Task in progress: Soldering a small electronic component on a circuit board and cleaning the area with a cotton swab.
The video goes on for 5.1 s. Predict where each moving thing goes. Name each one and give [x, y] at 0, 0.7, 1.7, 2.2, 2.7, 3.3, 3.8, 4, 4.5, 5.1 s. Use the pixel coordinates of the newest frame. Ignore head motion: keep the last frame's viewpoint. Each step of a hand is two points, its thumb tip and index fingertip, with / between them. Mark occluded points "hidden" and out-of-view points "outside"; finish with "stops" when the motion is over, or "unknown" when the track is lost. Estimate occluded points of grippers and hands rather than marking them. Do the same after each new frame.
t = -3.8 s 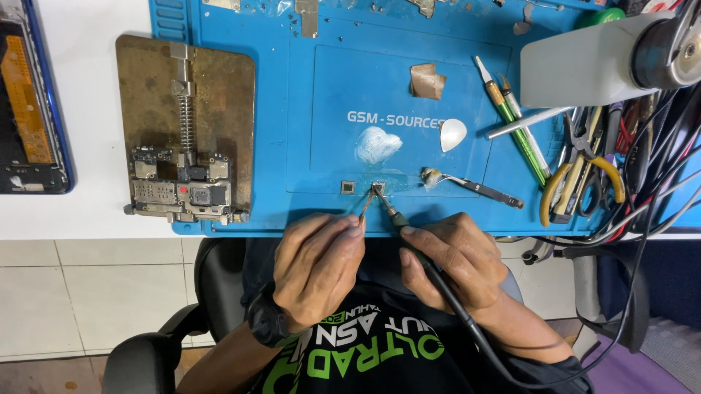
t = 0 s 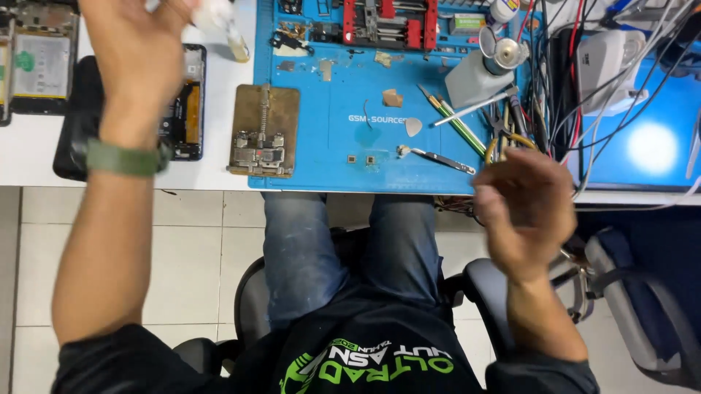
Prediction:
curved metal tweezers: [441, 161] [441, 161] [476, 165] [447, 189] [477, 192] [538, 174] [463, 207] [489, 212] [456, 241] [458, 235]
crumpled white tissue: hidden [410, 229] [410, 180] [416, 181] [444, 182] [507, 152] [452, 161] stops
small white tissue wad: hidden hidden hidden hidden hidden hidden [439, 202] [384, 198] [387, 228] [389, 218]
right hand: [482, 190]/[509, 163] [438, 230]/[460, 178] [477, 172]/[470, 155] [449, 192]/[442, 183] [474, 190]/[463, 190] [540, 180]/[522, 180] [468, 204]/[455, 202] [491, 211]/[475, 198] [456, 242]/[446, 226] [462, 237]/[453, 222]

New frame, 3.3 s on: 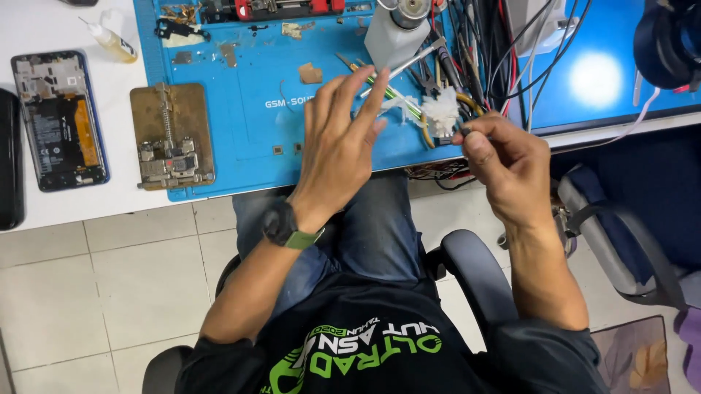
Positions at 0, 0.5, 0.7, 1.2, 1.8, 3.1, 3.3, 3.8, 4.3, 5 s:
curved metal tweezers: [467, 130] [391, 182] [412, 185] [383, 223] [387, 215] [388, 170] [389, 160] [392, 134] [394, 108] [327, 149]
crumpled white tissue: [440, 111] [385, 128] stops
small white tissue wad: hidden [365, 181] [304, 187] [317, 218] [319, 207] [355, 173] [357, 163] [361, 137] [366, 112] [308, 156]
left hand: [366, 130]/[384, 80] [367, 178]/[366, 153] [307, 188]/[313, 164] [303, 208]/[328, 216] [313, 202]/[333, 196] [314, 211]/[350, 184] [314, 223]/[332, 203] [271, 234]/[218, 220] [263, 231]/[200, 227] [274, 233]/[209, 225]
right hand: [468, 137]/[455, 139] [395, 177]/[383, 177] [416, 181]/[400, 170] [386, 220]/[374, 205] [394, 213]/[383, 199] [405, 170]/[395, 162] [493, 10]/[506, 57] unknown

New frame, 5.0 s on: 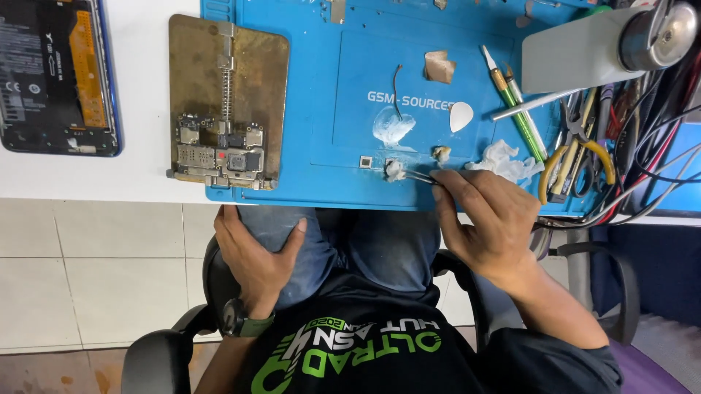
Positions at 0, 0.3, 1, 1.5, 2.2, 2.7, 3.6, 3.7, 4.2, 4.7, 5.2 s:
curved metal tweezers: [434, 180] [442, 171] [431, 180] [436, 170] [439, 180] [442, 187] [446, 164] [445, 163] [427, 177] [406, 198] [395, 196]
small white tissue wad: [395, 171] [399, 167] [390, 177] [395, 163] [399, 169] [402, 179] [407, 159] [408, 158] [393, 161] [380, 178] [364, 174]
right hand: [442, 183]/[431, 175] [447, 173]/[437, 166] [433, 178]/[424, 174] [439, 173]/[430, 169] [444, 181]/[435, 179] [451, 185]/[439, 180] [454, 164]/[445, 162] [454, 165]/[445, 162] [438, 184]/[431, 176] [423, 207]/[414, 202] [414, 203]/[404, 197]

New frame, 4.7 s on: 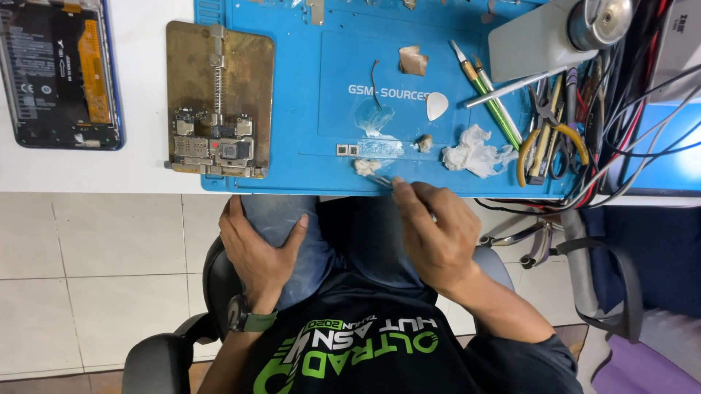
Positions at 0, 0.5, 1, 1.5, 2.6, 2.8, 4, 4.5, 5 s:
curved metal tweezers: [392, 184] [381, 182] [395, 144] [399, 134] [417, 131] [387, 138] [388, 144] [380, 131] [398, 142]
small white tissue wad: [366, 166] [351, 163] [365, 127] [370, 118] [385, 117] [355, 123] [358, 131] [350, 117] [368, 128]
right hand: [408, 192]/[399, 187] [399, 188]/[390, 183] [410, 153]/[401, 145] [408, 143]/[402, 139] [418, 135]/[410, 135] [403, 139]/[393, 142] [408, 136]/[397, 139] [401, 123]/[390, 124] [416, 139]/[408, 138]

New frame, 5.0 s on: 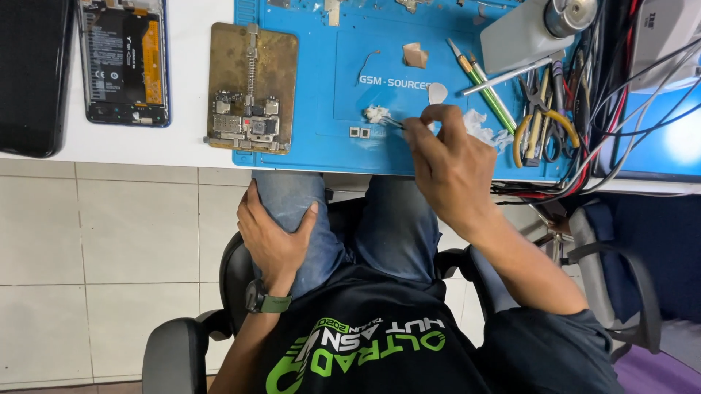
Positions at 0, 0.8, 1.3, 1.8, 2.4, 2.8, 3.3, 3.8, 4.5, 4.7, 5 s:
curved metal tweezers: [403, 126] [419, 132] [394, 121] [387, 145] [395, 148] [401, 148] [407, 143] [386, 146] [420, 123] [427, 110] [393, 125]
small white tissue wad: [377, 114] [393, 121] [369, 106] [362, 130] [369, 135] [375, 136] [383, 128] [361, 133] [398, 106] [403, 95] [369, 110]
small square chip: [365, 132] [365, 132] [365, 132] [350, 127] stops
right hand: [419, 122]/[412, 122] [426, 135]/[422, 131] [405, 123]/[401, 118] [397, 149]/[391, 143] [405, 151]/[398, 149] [413, 153]/[406, 149] [416, 150]/[410, 143] [400, 147]/[393, 141] [429, 132]/[422, 127] [429, 126]/[422, 122] [412, 120]/[402, 119]

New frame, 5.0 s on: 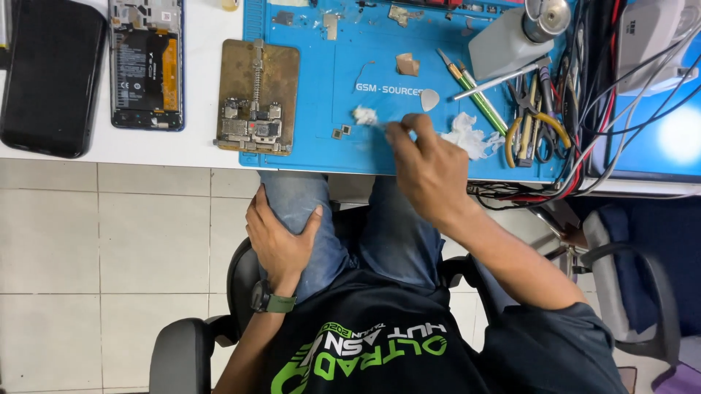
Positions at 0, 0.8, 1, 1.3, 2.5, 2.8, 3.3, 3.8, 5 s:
curved metal tweezers: [388, 128] [399, 125] [400, 116] [419, 132] [439, 139] [439, 143] [424, 135] [427, 100] [394, 173]
small white tissue wad: [365, 115] [376, 110] [380, 103] [397, 115] [418, 124] [417, 126] [404, 121] [405, 86] [369, 158]
small stained cotton wad: [418, 123] [418, 123] [418, 123] [418, 123] [418, 123] [418, 123] [418, 123] [427, 95] [426, 96]
right hand: [406, 123]/[396, 123] [413, 128]/[407, 125] [408, 131]/[399, 128] [425, 138]/[418, 132] [439, 150]/[433, 146] [444, 153]/[439, 146] [433, 134]/[430, 129] [434, 104]/[431, 104] [401, 180]/[396, 173]

